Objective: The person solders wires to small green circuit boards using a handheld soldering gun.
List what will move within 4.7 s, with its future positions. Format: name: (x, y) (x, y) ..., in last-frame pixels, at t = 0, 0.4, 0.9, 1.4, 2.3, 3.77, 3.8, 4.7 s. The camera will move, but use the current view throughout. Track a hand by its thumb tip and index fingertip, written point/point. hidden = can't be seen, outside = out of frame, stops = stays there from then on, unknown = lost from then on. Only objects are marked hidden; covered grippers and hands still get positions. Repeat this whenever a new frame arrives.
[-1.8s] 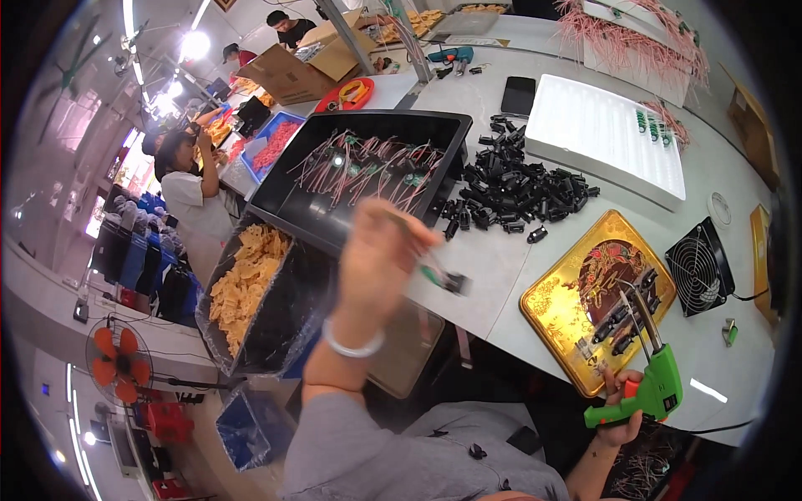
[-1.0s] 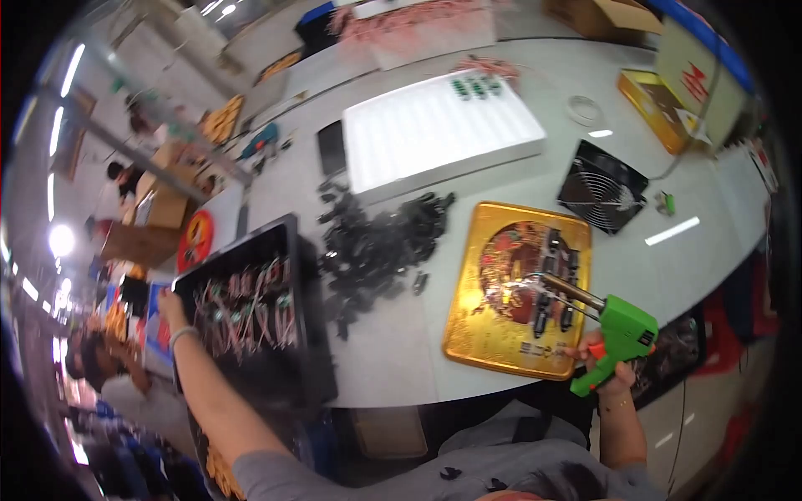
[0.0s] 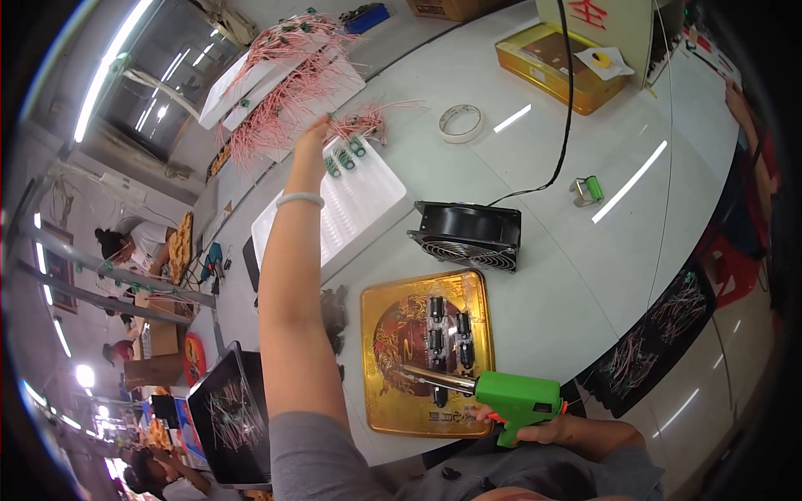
green soldering gun: (516, 398) (513, 394) (531, 370) (535, 383) (525, 423) (590, 408) stops
green circuit board with wires: (330, 121) (202, 146) (237, 469) (368, 492) (453, 486) (402, 401) (401, 400) (403, 420)
left hand: (317, 128)/(318, 118) (191, 154)/(191, 150) (236, 477)/(220, 451) outside/(360, 480) (467, 488)/(442, 489) (425, 398)/(423, 395) (426, 395)/(425, 394) (422, 396)/(424, 406)
right hand: (514, 437)/(480, 415) (510, 437)/(480, 409) (531, 411)/(501, 381) (539, 421)/(503, 388) (474, 469)/(475, 452) (545, 443)/(550, 409) stops

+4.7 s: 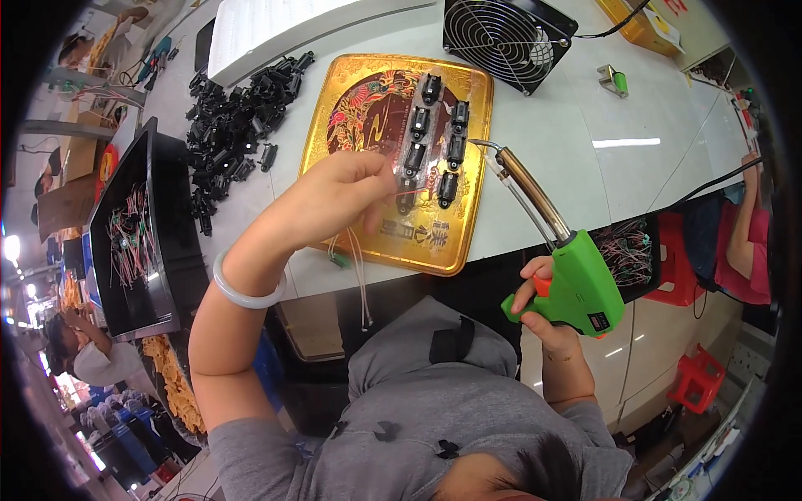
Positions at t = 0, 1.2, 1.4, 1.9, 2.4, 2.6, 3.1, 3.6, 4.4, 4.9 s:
green soldering gun: (583, 284) (592, 272) (596, 270) (592, 271) (588, 269) (593, 270) (583, 243) (585, 240) (593, 281) (581, 277)
green circuit board with wires: (351, 219) (393, 237) (399, 232) (397, 210) (391, 210) (394, 211) (397, 231) (402, 225) (402, 215) (406, 212)
left hand: (391, 188)/(386, 206) (421, 196)/(413, 195) (422, 188)/(415, 188) (415, 200)/(410, 196) (413, 202)/(408, 200) (418, 206)/(413, 204) (422, 227)/(419, 218) (429, 217)/(425, 210) (430, 201)/(421, 203) (429, 196)/(422, 200)
right hand: (519, 324)/(536, 269) (562, 318)/(543, 271) (569, 314)/(548, 268) (566, 317)/(545, 268) (561, 314)/(540, 267) (565, 318)/(544, 267) (524, 308)/(514, 224) (523, 314)/(513, 229) (554, 332)/(547, 274) (551, 320)/(536, 286)

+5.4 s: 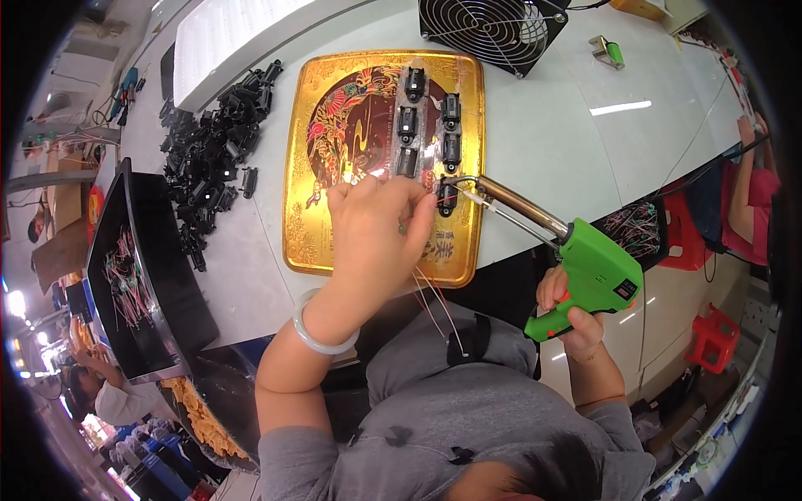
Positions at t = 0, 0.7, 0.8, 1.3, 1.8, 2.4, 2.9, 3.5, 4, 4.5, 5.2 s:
green soldering gun: (599, 267) (597, 265) (596, 264) (595, 268) (606, 273) (601, 263) (597, 262) (590, 261) (606, 268) (616, 259) (615, 247)
right hand: (574, 314)/(558, 295) (571, 309)/(555, 294) (571, 309)/(556, 296) (568, 311)/(553, 302) (577, 317)/(552, 281) (579, 309)/(559, 292) (575, 305)/(556, 294) (568, 304)/(551, 294) (582, 310)/(557, 284) (599, 306)/(564, 265) (599, 301)/(562, 252)

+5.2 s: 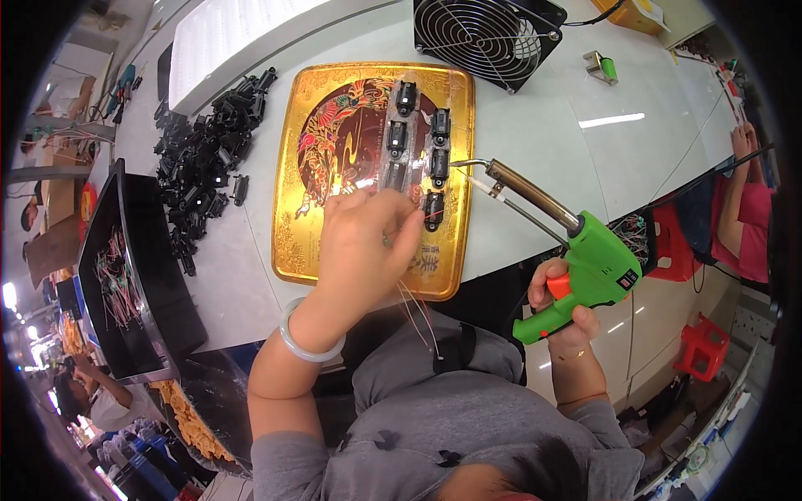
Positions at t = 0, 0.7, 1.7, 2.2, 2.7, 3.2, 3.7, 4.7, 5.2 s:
green soldering gun: (600, 262) (569, 254) (587, 276) (609, 296) (598, 277) (592, 277) (589, 280) (601, 275) (580, 187)
green circuit board with wires: (388, 238) (384, 236) (366, 264) (370, 271) (393, 278) stops
left hand: (415, 220)/(408, 224) (415, 232)/(409, 216) (404, 268)/(399, 265) (409, 257)/(406, 258) (411, 262)/(407, 266) (414, 263)/(409, 267) unknown
right hand: (583, 315)/(548, 266) (538, 317)/(512, 255) (552, 340)/(528, 283) (604, 356)/(561, 280) (620, 323)/(564, 297) (611, 320)/(556, 305) (605, 320)/(553, 307) (610, 321)/(555, 301) (596, 248)/(513, 206)

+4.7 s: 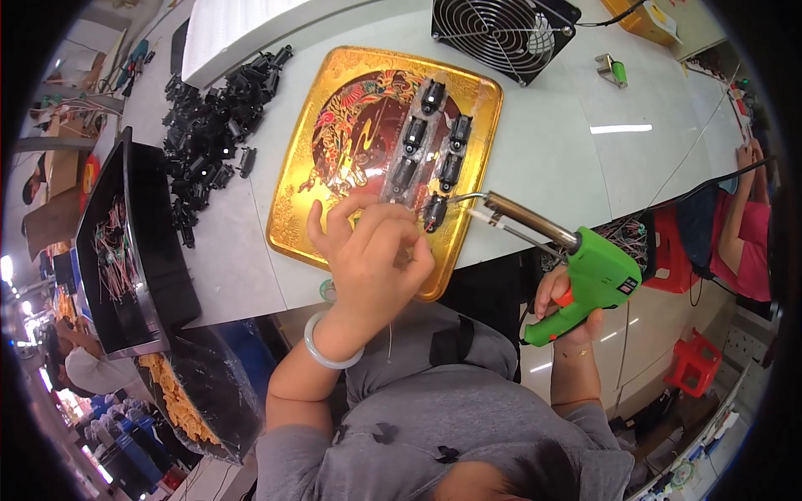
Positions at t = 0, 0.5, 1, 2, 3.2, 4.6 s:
green soldering gun: (601, 269) (586, 177) (549, 164) (559, 154) (560, 166) (493, 192)
green circuit board with wires: (400, 256) (396, 254) (399, 254) (325, 308) hidden hidden
small black plastic component: (434, 213) (434, 213) (434, 213) (374, 281) hidden hidden
left hand: (415, 241)/(410, 244) (411, 238)/(406, 240) (413, 243)/(408, 243) (321, 328)/(310, 310) (122, 116)/(122, 114) outside
right hand: (609, 316)/(554, 294) (599, 239)/(518, 192) (566, 223)/(491, 171) (570, 216)/(521, 168) (565, 226)/(516, 175) (495, 249)/(463, 194)

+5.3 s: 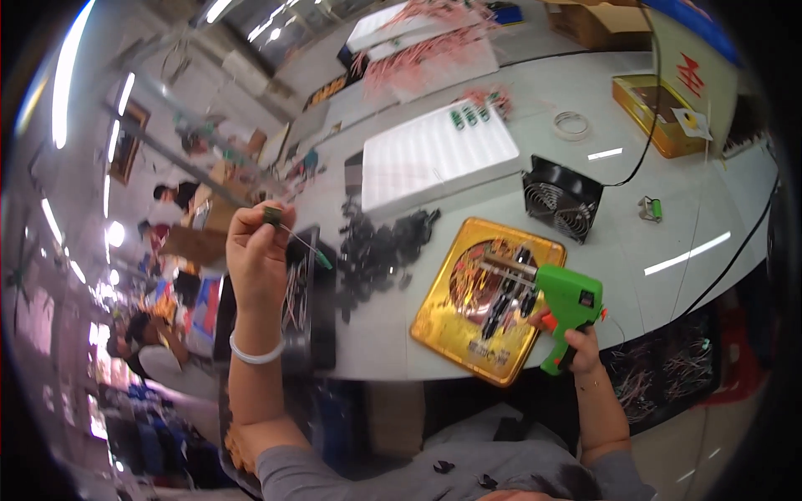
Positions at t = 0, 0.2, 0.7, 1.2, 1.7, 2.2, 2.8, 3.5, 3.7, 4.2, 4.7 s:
green soldering gun: (570, 297) (579, 287) (583, 354) (585, 357) (594, 384) (572, 382) (587, 377) (562, 351) (566, 345) (600, 370) (598, 380)
green circuit board with wires: (272, 217) (342, 318) (451, 385) (466, 376) (463, 389) (474, 393) (476, 407) (426, 347) (445, 326) (465, 335) (470, 338)
left hand: (268, 228)/(261, 216) (329, 320)/(328, 311) (438, 384)/(446, 371) (456, 375)/(458, 364) (455, 388)/(460, 377) (457, 389)/(466, 379) (487, 412)/(487, 392) (451, 347)/(441, 354) (469, 326)/(463, 332) (488, 332)/(481, 335) (489, 332)/(483, 336)
right hand: (567, 335)/(550, 304) (578, 326)/(556, 295) (527, 404)/(536, 345) (509, 409)/(535, 348) (529, 403)/(547, 361) (508, 412)/(528, 366) (519, 402)/(525, 390) (527, 391)/(530, 344) (533, 387)/(532, 343) (573, 408)/(569, 376) (571, 412)/(570, 398)

